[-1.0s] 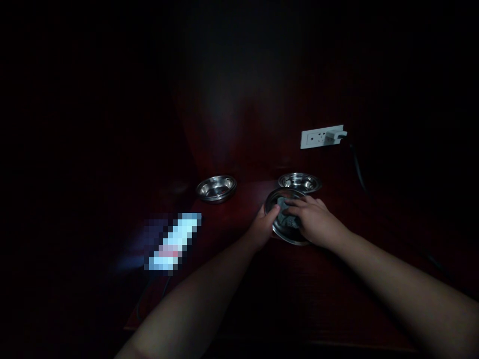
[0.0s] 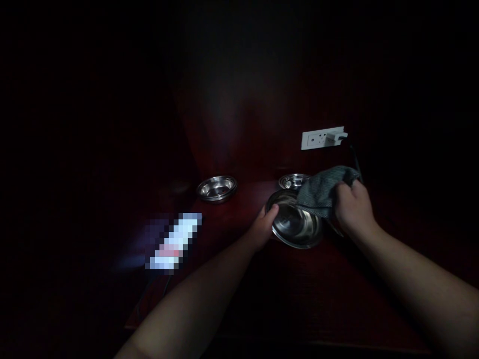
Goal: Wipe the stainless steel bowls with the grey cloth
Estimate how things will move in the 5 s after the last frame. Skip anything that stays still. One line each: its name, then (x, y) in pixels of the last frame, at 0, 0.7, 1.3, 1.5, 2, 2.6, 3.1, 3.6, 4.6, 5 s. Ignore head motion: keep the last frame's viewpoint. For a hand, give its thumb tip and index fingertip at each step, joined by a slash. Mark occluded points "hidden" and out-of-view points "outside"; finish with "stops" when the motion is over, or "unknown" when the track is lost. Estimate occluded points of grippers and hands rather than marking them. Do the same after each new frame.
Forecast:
grey cloth: (325, 190) (290, 230) (288, 227) (287, 223) (291, 205) (288, 225) (286, 226) (286, 221) (291, 223) (289, 216)
right hand: (332, 181)/(324, 183) (290, 247)/(280, 230) (301, 231)/(274, 214) (298, 221)/(277, 212) (307, 212)/(291, 205) (300, 230)/(292, 229) (291, 235)/(272, 220) (300, 230)/(288, 224) (302, 231)/(273, 216) (302, 225)/(280, 215)

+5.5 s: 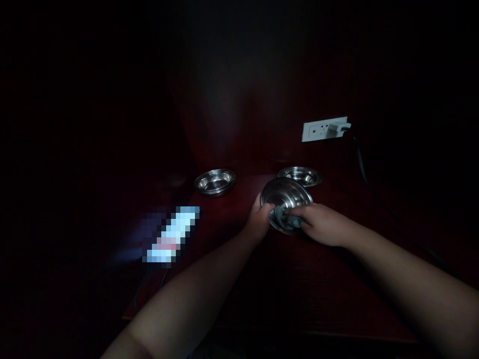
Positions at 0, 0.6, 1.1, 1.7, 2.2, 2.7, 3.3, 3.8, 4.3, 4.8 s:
stainless steel bowl: (287, 205) (287, 204) (281, 202) (280, 201) (295, 209) (296, 210) (295, 208) (290, 208) (293, 209) (290, 206)
grey cloth: (287, 217) (288, 229) (289, 230) (287, 242) (284, 231) (286, 221) (288, 202) (286, 209) (286, 226) (283, 217)
left hand: (274, 205)/(275, 192) (268, 200)/(272, 193) (265, 198)/(266, 190) (263, 195)/(265, 189) (271, 194)/(281, 193) (273, 196)/(282, 194) (273, 194)/(281, 188) (274, 197)/(279, 190) (276, 198)/(281, 190) (269, 194)/(276, 191)
right hand: (303, 222)/(288, 226) (290, 237)/(292, 239) (288, 223)/(276, 223) (285, 231)/(278, 231) (289, 214)/(282, 215) (283, 222)/(276, 208) (284, 218)/(280, 204) (292, 223)/(294, 227) (289, 242)/(286, 230) (290, 231)/(283, 230)

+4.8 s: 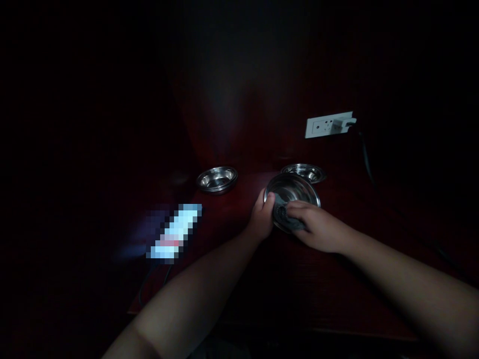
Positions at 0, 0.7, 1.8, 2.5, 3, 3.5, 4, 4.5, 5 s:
grey cloth: (286, 214) (320, 182) (288, 214) (289, 206) (291, 210) (292, 212) (289, 209) (287, 218) (293, 201)
right hand: (292, 228)/(285, 227) (309, 190)/(312, 183) (298, 227)/(276, 211) (296, 222)/(285, 206) (296, 224)/(296, 224) (287, 227)/(290, 228) (286, 219)/(291, 230) (285, 226)/(285, 226) (287, 217)/(280, 203)

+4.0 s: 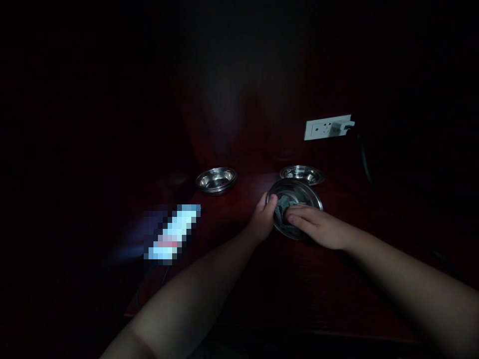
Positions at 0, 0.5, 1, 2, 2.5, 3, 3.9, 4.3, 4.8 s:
right hand: (285, 221)/(290, 232) (284, 228)/(284, 227) (286, 219)/(279, 204) (288, 222)/(291, 225) (286, 227)/(283, 226) (288, 220)/(279, 212) (295, 222)/(292, 224) (292, 228)/(291, 226) (288, 227)/(281, 222)

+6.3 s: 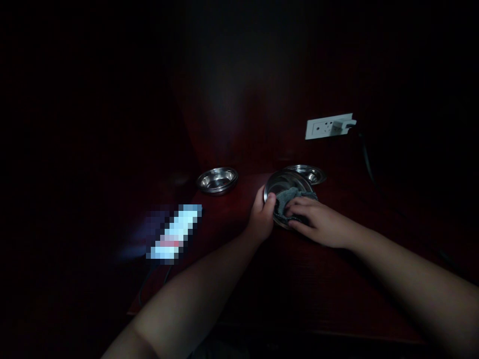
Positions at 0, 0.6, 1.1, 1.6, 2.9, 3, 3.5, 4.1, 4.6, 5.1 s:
stainless steel bowl: (289, 199) (292, 201) (297, 204) (290, 201) (296, 203) stops
right hand: (290, 224)/(287, 223) (289, 232)/(286, 225) (287, 225)/(277, 208) (288, 226)/(287, 214) (289, 233)/(279, 219) (289, 230)/(279, 219) (288, 223)/(278, 211) (290, 219)/(281, 205) stops

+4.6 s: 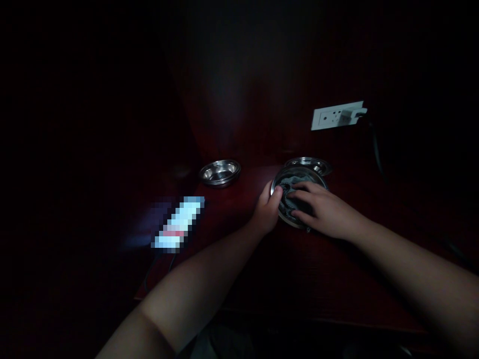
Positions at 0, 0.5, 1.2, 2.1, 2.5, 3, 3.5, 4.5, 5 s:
stainless steel bowl: (299, 197) (299, 197) (299, 197) (299, 197) (299, 197) (298, 196) (298, 196) (301, 189) (289, 192)
left hand: (280, 185)/(286, 178) (279, 186)/(285, 179) (279, 185)/(285, 179) (279, 186)/(285, 179) (279, 186)/(285, 178) (279, 186)/(285, 178) (280, 185)/(285, 177) (271, 180)/(283, 173) (272, 184)/(295, 190)
right hand: (293, 212)/(286, 198) (292, 213)/(286, 199) (292, 214)/(286, 200) (292, 214)/(287, 202) (293, 213)/(287, 202) (293, 213)/(286, 201) (293, 212)/(285, 197) (288, 200)/(283, 188) (285, 203)/(282, 190)

